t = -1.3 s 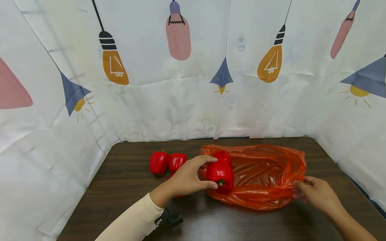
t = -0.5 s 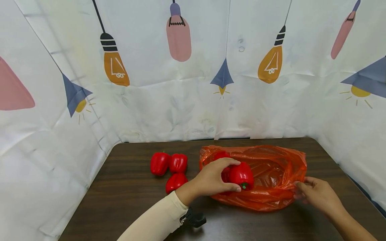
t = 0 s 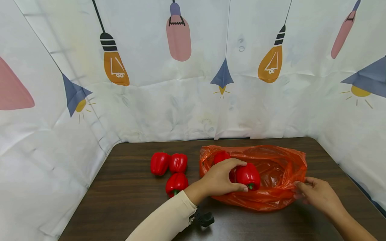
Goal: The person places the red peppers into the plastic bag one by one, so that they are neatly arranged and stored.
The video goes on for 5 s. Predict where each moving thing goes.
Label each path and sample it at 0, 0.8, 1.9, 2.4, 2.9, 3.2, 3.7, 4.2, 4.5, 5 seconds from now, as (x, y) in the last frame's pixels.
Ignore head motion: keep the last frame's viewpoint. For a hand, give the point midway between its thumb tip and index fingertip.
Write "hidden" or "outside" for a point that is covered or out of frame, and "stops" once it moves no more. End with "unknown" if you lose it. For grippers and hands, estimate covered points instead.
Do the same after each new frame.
left hand: (243, 179) (246, 182) (245, 187) (245, 184) (234, 179) (225, 176) (207, 171) (183, 167) (172, 165) (158, 163)

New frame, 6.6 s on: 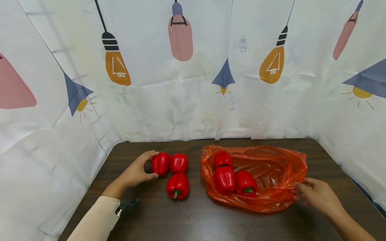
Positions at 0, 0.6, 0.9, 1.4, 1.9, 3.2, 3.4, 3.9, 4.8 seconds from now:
red bell pepper: (160, 163) (158, 162) (159, 157) (170, 153) (184, 153) (220, 154) (225, 154) (232, 156) (242, 157)
left hand: (151, 165) (149, 164) (149, 159) (159, 156) (174, 155) (212, 155) (217, 156) (226, 157) (237, 158)

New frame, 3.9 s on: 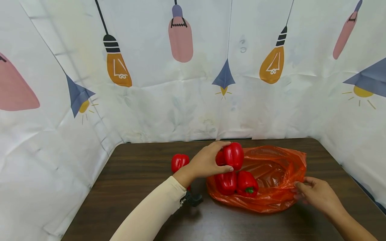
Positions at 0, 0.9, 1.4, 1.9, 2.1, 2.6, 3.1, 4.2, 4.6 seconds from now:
red bell pepper: (233, 156) (243, 157) (243, 158) (243, 160) stops
left hand: (227, 157) (238, 158) (239, 158) (238, 159) (237, 160) (235, 162) (223, 163) (184, 177) (176, 182)

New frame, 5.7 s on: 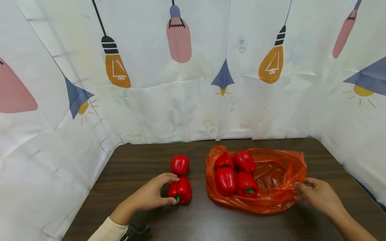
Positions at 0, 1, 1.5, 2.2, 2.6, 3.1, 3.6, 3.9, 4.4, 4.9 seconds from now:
red bell pepper: (180, 190) (184, 192) (194, 187) (211, 180) (223, 180) (233, 177) (244, 176) (250, 176) (260, 177) (265, 177)
left hand: (171, 193) (176, 193) (185, 188) (205, 181) (216, 180) (227, 177) (238, 177) (244, 176) (255, 178) (261, 178)

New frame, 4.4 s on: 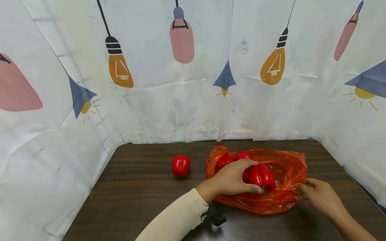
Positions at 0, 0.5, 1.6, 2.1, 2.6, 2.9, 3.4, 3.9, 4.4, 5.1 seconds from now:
red bell pepper: (261, 177) (266, 178) (271, 180) stops
left hand: (256, 178) (262, 178) (265, 181) (253, 175) (231, 166) (218, 162) (200, 159) (186, 159) (177, 164) (175, 167)

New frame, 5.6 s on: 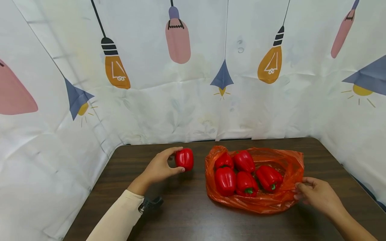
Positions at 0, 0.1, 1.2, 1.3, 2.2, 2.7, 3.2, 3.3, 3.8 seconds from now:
red bell pepper: (185, 159) (187, 157) (217, 152) (221, 154) (246, 155) (252, 155) (259, 153) stops
left hand: (177, 160) (179, 158) (211, 154) (214, 155) (241, 156) (249, 155) (255, 155) stops

